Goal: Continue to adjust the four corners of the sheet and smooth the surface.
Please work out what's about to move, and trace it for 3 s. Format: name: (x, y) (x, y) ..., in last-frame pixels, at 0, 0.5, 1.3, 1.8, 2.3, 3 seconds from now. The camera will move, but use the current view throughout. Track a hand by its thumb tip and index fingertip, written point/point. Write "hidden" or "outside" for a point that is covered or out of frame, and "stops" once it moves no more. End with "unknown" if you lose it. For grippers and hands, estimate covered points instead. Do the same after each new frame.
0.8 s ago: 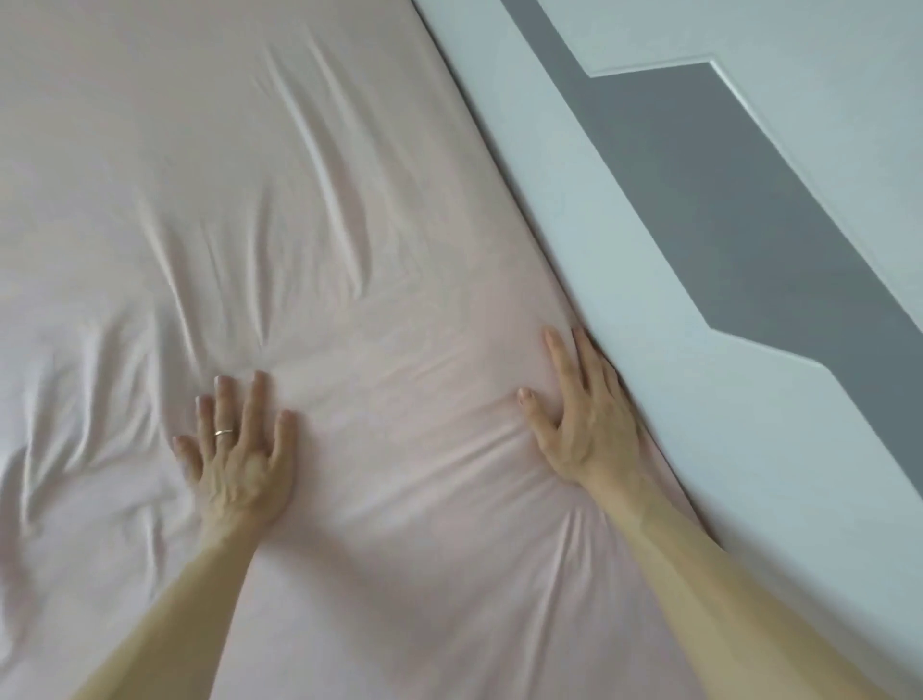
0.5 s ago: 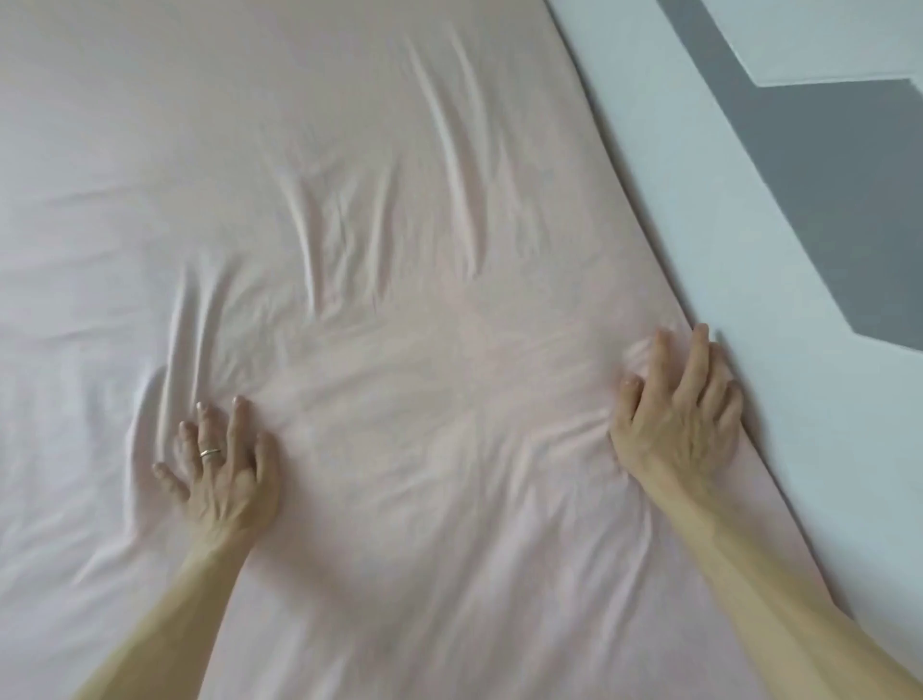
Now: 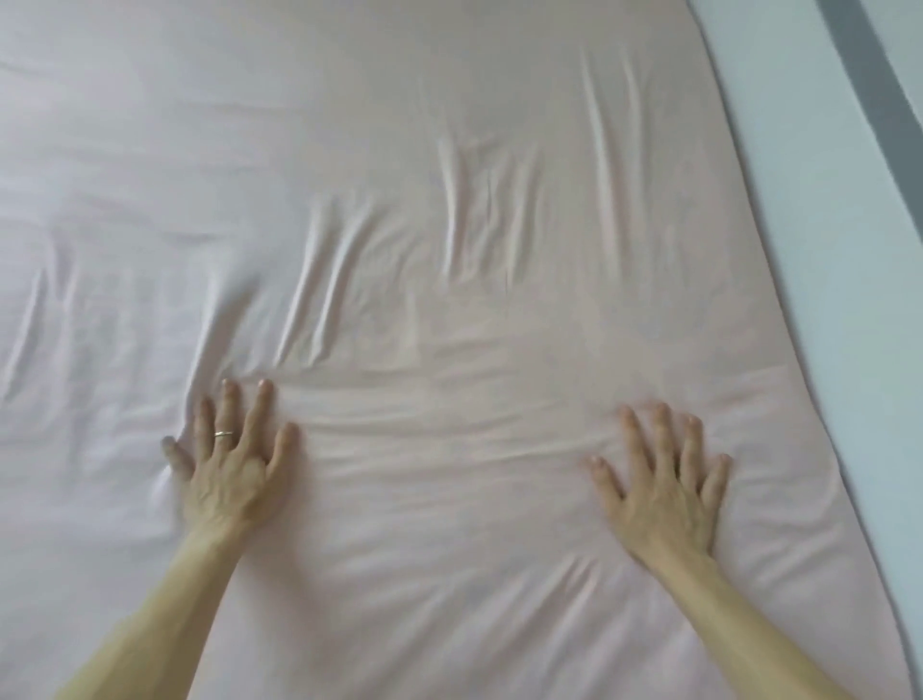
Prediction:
pale pink bed sheet: (418, 325) (416, 245) (419, 179) (438, 205) (384, 260) (394, 401)
left hand: (283, 426)/(257, 386) (467, 265)/(468, 226) (483, 163)/(481, 126) (348, 194)/(317, 169) (437, 313)/(426, 272) (440, 680)/(416, 601)
right hand: (601, 470)/(633, 424) (472, 262)/(471, 227) (495, 160)/(499, 123) (613, 184)/(644, 160) (485, 314)/(508, 268) (474, 676)/(520, 583)

